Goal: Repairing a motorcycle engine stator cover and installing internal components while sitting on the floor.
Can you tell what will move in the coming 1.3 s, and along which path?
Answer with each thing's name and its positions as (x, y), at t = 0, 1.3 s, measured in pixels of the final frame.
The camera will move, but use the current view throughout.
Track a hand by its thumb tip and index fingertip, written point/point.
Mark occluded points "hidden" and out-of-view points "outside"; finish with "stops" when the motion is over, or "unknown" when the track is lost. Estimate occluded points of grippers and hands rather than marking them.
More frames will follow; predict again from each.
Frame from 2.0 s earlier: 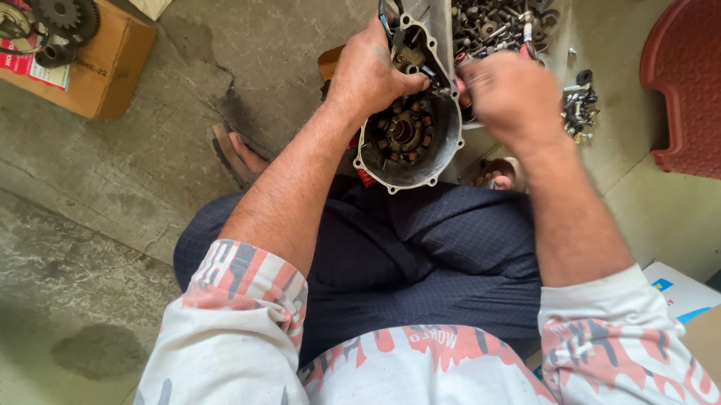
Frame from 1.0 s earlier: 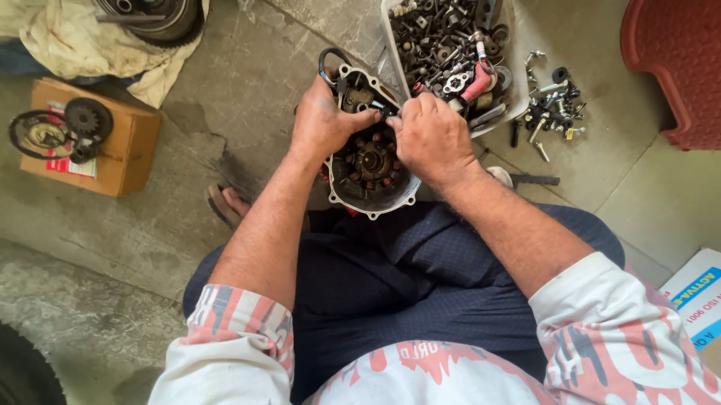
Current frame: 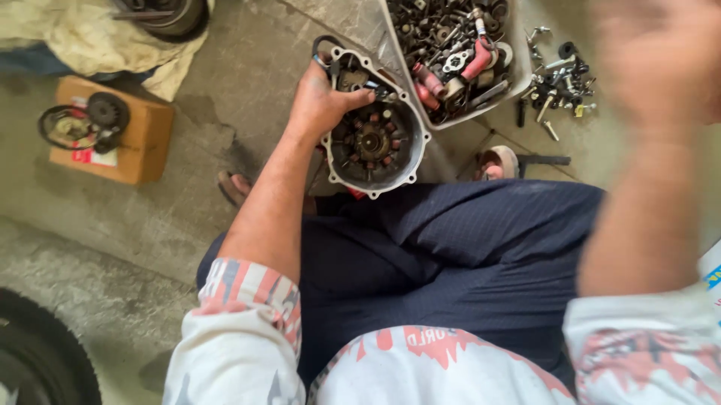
metal stator cover with coil: (373, 130) (454, 324)
left hand: (371, 95)/(346, 62) (463, 295)/(438, 256)
right hand: (593, 45)/(605, 33) (550, 207)/(540, 210)

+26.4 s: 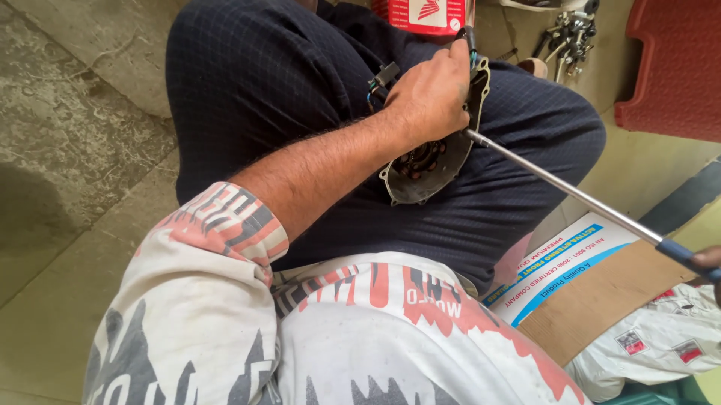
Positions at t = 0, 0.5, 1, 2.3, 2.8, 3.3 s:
blue-handled T socket wrench: (614, 216) (612, 216) (609, 216) (586, 235) (585, 230) (584, 226)
left hand: (456, 116)/(455, 56) (458, 115)/(457, 47) (453, 115)/(448, 56) (450, 114)/(453, 62) (451, 118)/(449, 55) (449, 112)/(449, 40)

